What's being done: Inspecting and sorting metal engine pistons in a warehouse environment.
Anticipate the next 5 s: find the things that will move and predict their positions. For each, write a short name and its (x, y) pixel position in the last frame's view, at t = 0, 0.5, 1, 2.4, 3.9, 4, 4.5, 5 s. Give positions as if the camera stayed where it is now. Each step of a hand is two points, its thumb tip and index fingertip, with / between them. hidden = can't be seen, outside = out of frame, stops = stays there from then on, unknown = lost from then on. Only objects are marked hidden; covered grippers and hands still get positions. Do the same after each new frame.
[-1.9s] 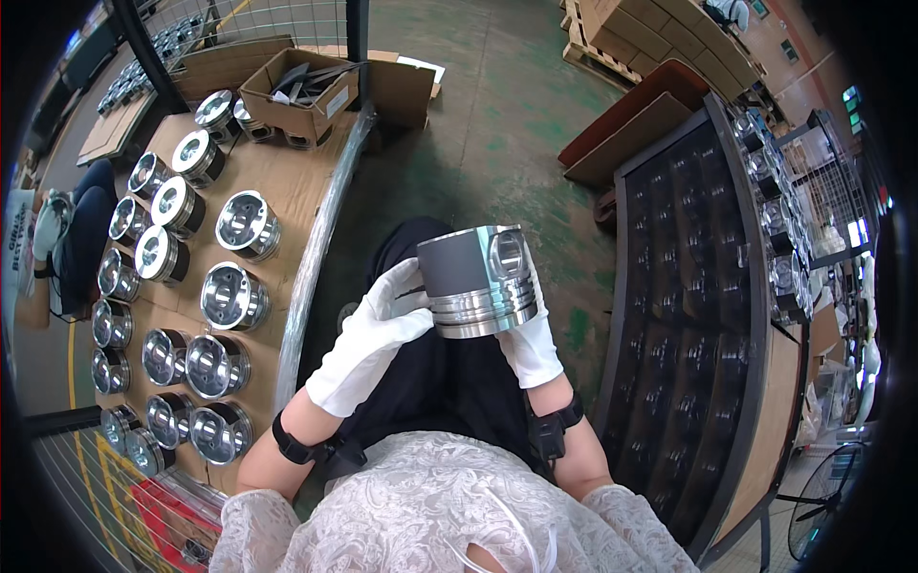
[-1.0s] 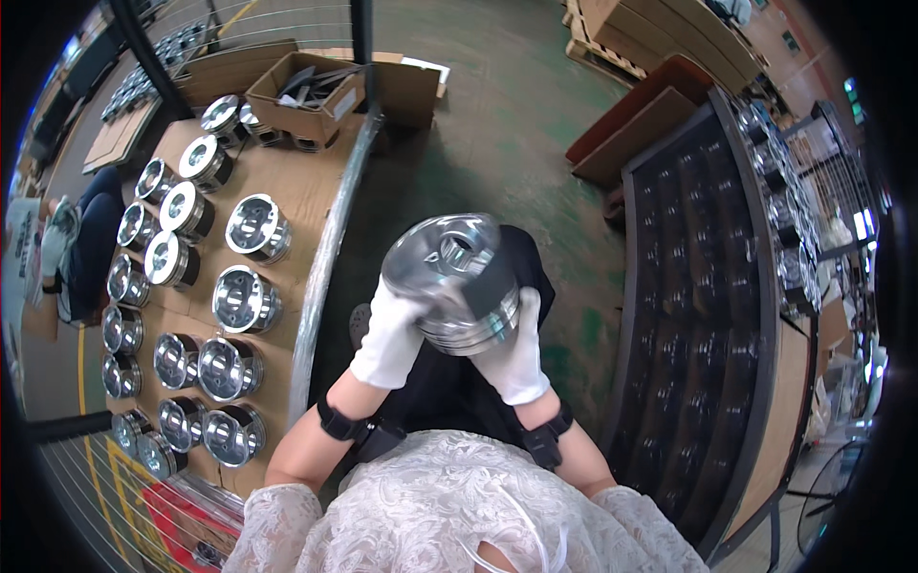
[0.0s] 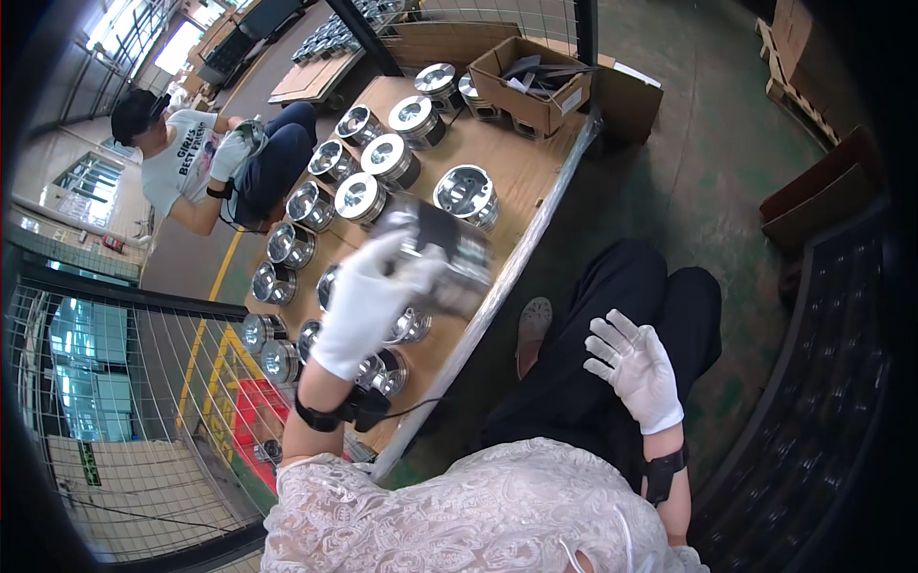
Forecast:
shiny metal piston: (435, 258) (354, 240) (376, 242) (370, 246) stops
shiny metal piston: (361, 199) (361, 199) (361, 199) (629, 355) (684, 333) (686, 331) (638, 334) (668, 341)
left hand: (435, 265)/(422, 240) (367, 244)/(358, 227) (401, 255)/(393, 239) (612, 388)/(654, 284) (639, 281)/(651, 270) (630, 292)/(634, 265) (599, 296)/(623, 291) (653, 381)/(646, 273)
right hand: (654, 327)/(613, 315) (644, 336)/(616, 327) (649, 339)/(622, 330) (685, 318)/(622, 309) (684, 360)/(677, 320) (688, 354)/(693, 316) (654, 371)/(704, 308) (640, 353)/(643, 318)

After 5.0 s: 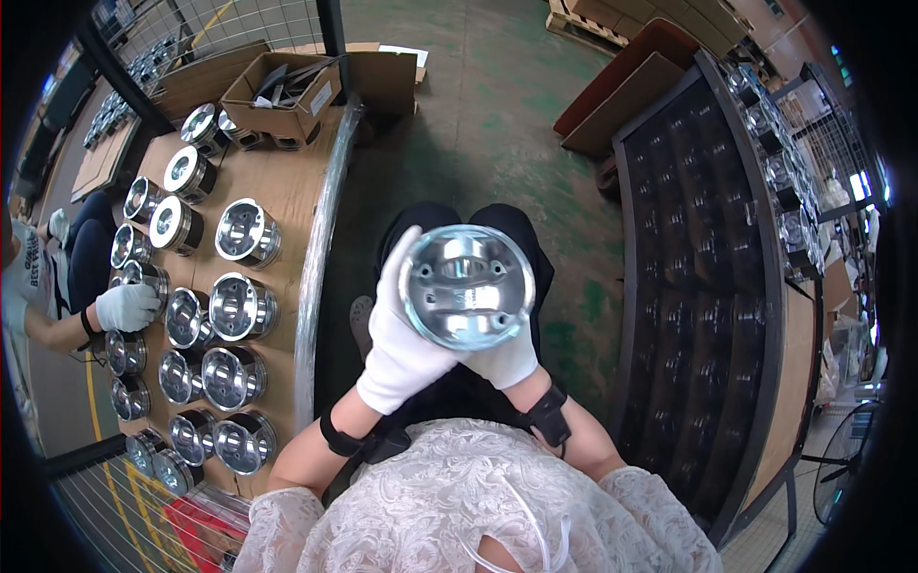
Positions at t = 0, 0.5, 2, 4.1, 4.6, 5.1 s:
shiny metal piston: (468, 286) (417, 307) (187, 258) (196, 257) stops
shiny metal piston: (175, 225) (175, 225) (175, 225) (476, 319) (492, 273) (475, 272)
left hand: (480, 328)/(417, 233) (472, 358)/(449, 320) (215, 259)/(209, 250) (436, 264)/(468, 283) (426, 221)/(445, 243) (441, 273)/(452, 249)
right hand: (453, 309)/(445, 274) (500, 259)/(455, 245) (455, 296)/(424, 305) (527, 289)/(499, 282) (507, 310)/(458, 277) (509, 299)/(528, 228)

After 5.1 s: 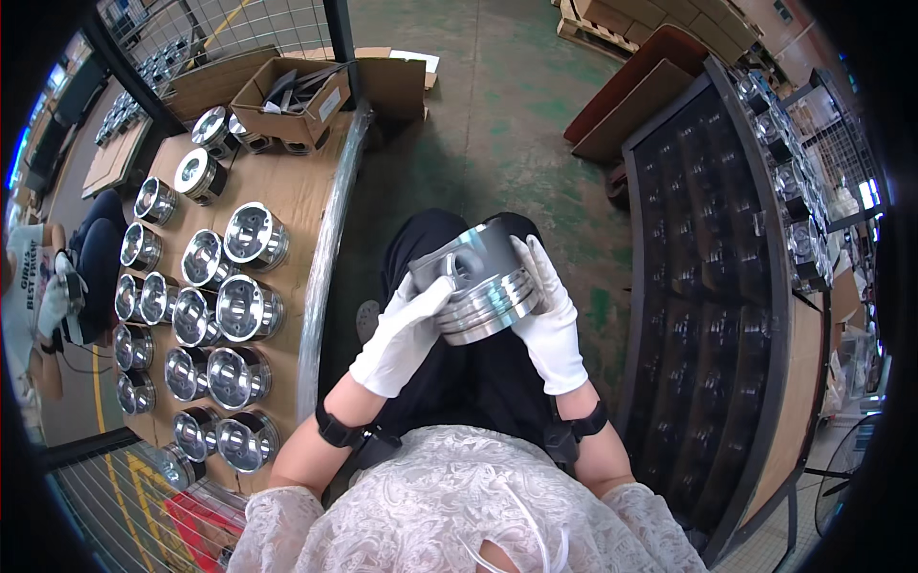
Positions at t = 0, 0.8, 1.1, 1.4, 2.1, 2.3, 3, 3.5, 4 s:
shiny metal piston: (475, 282) (501, 321) (433, 307) (339, 310) (167, 242) (170, 245) (163, 240) stops
left hand: (441, 283)/(453, 258) (502, 353)/(457, 263) (481, 364)/(464, 320) (371, 305)/(372, 298) (179, 233)/(172, 230) (185, 242)/(178, 240) (186, 254)/(183, 256) (190, 244)/(184, 249) (218, 189)/(201, 174)
right hand: (509, 309)/(529, 238) (545, 263)/(487, 239) (522, 254)/(470, 240) (464, 277)/(404, 286) (479, 298)/(446, 298) (476, 294)/(442, 296) (470, 296)/(439, 296) (469, 298)/(439, 297) (473, 293)/(446, 294)

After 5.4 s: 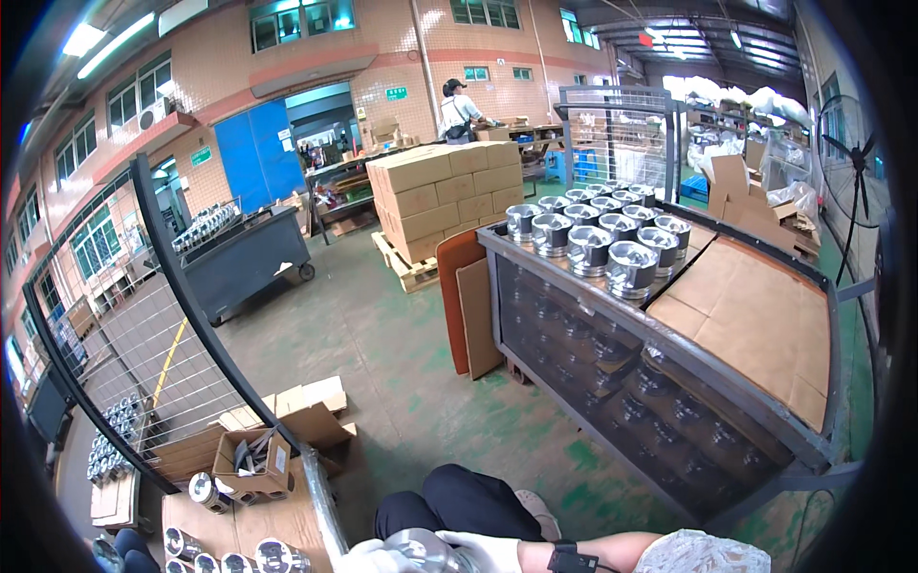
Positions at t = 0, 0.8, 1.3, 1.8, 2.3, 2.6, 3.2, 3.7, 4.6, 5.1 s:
shiny metal piston: (423, 554) (445, 545) (419, 531) (430, 511) (427, 513) (410, 534) (443, 533) (389, 561) (276, 530) (267, 520)
left hand: outside/(413, 571) (427, 549)/(435, 533) (386, 516)/(396, 517) (361, 497)/(396, 515) (397, 529)/(399, 506) (380, 533)/(401, 515) (459, 560)/(382, 525) (369, 558)/(371, 547) (267, 534)/(263, 537) (242, 483)/(249, 489)
right hand: (442, 538)/(435, 550) (458, 517)/(442, 527) (465, 496)/(449, 502) (449, 524)/(420, 527) (452, 511)/(437, 470) (441, 536)/(414, 495) (454, 485)/(442, 492) (428, 522)/(407, 538) (443, 524)/(426, 539) (436, 526)/(419, 539)

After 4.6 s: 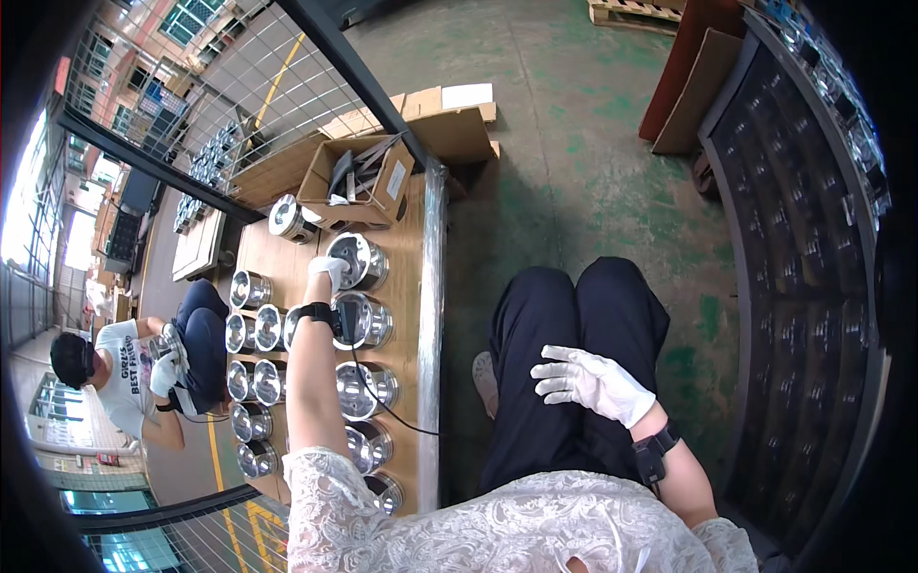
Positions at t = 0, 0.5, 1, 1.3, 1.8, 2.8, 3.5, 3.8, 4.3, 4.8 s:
small open cardboard box: (356, 182) (368, 176) (356, 183) (401, 190) (629, 310) hidden hidden hidden hidden hidden
shiny metal piston: hidden hidden hidden hidden (365, 200) (365, 200) (358, 197) (368, 192) (384, 193) (594, 356)
left hand: (344, 266)/(338, 269) (324, 207)/(333, 214) (353, 197)/(368, 194) (371, 221)/(381, 223) (538, 329)/(544, 306) (424, 343)/(435, 341) (390, 202)/(347, 191) (393, 177)/(340, 183) (400, 186)/(345, 172) (602, 394)/(575, 287)
right hand: (582, 351)/(547, 354) (572, 349)/(538, 352) (567, 365)/(535, 352) (563, 356)/(531, 349) (678, 360)/(651, 307) unknown

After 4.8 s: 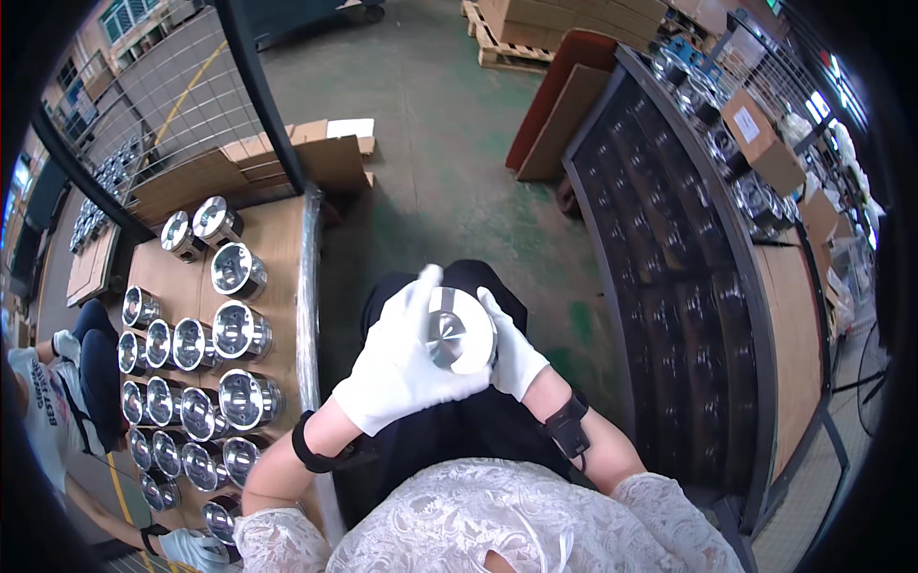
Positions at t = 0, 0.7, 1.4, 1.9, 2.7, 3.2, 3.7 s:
shiny metal piston: (456, 332) (453, 374) (472, 326) (424, 359) (467, 447) (249, 311) (188, 296)
left hand: (468, 362)/(428, 268) (411, 327)/(435, 337) (403, 334)/(413, 310) (386, 341)/(420, 321) (484, 463)/(470, 418) (238, 310)/(241, 300) (195, 283)/(184, 282)
right hand: (482, 292)/(441, 309) (493, 330)/(457, 341) (501, 331)/(483, 298) (465, 376)/(466, 304) (505, 339)/(450, 341) (420, 268)/(382, 273) (438, 270)/(424, 263)

